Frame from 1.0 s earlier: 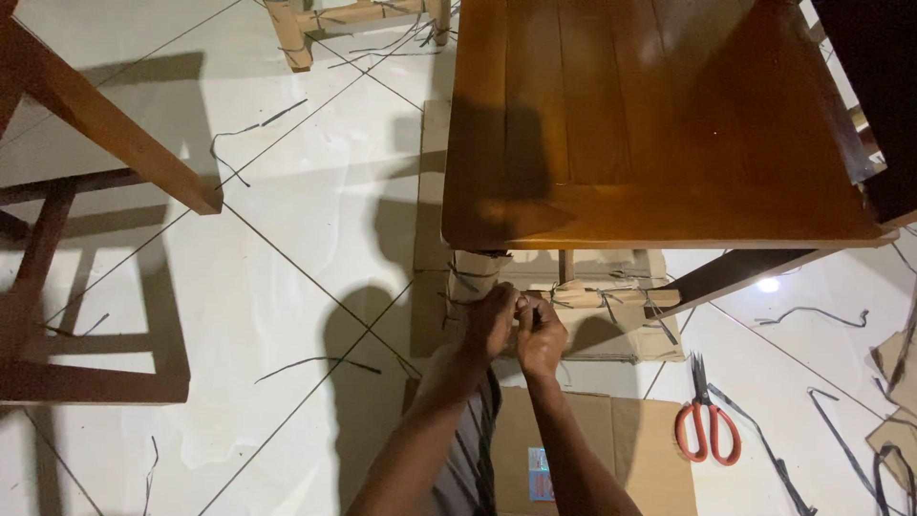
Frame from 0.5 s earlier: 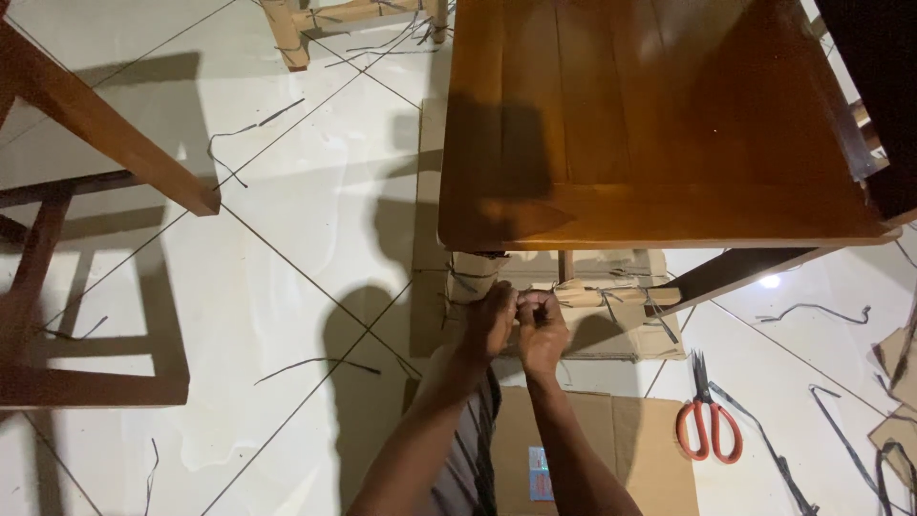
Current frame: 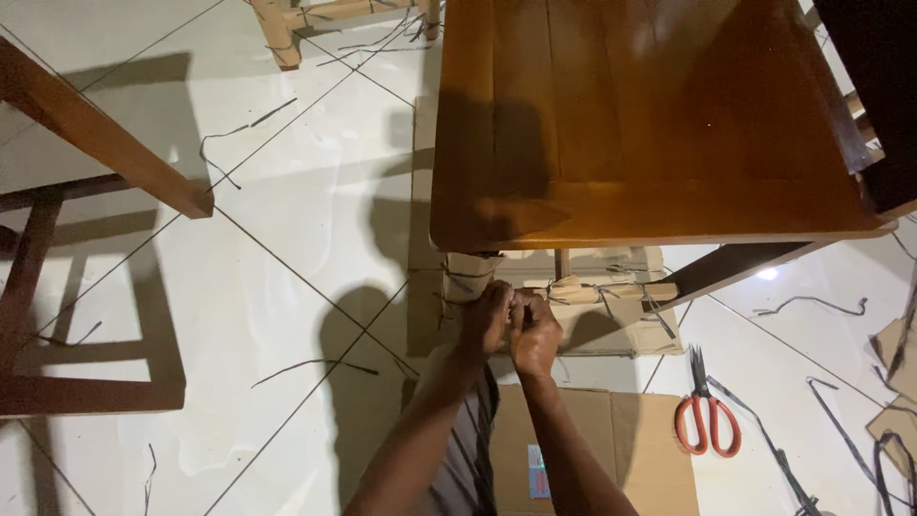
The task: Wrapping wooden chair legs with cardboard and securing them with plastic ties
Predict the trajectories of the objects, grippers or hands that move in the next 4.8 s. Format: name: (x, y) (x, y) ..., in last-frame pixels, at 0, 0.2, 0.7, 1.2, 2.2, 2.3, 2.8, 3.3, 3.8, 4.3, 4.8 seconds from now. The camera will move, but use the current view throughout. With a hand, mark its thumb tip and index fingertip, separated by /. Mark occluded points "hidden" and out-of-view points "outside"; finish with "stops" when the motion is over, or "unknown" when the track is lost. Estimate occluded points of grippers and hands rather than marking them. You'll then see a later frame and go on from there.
black plastic tie: (516, 295) (516, 296) (517, 297) (516, 298) (518, 299) (517, 299) (518, 300) (515, 304) (517, 309) (520, 311) (535, 307)
left hand: (517, 302)/(511, 303) (484, 325)/(490, 335) (509, 298)/(509, 313) (502, 318)/(503, 304) (513, 305)/(512, 307) (510, 302)/(510, 307) (513, 301)/(507, 309) (512, 302)/(510, 296) (520, 315)/(507, 305) (514, 319)/(518, 302) (512, 323)/(521, 297)
right hand: (520, 299)/(521, 309) (518, 298)/(517, 305) (521, 299)/(518, 306) (518, 304)/(514, 306) (518, 304)/(516, 302) (518, 305)/(515, 303) (515, 302)/(514, 299) (517, 313)/(516, 313) (519, 321)/(515, 323) (522, 317)/(520, 326) (560, 319)/(553, 332)

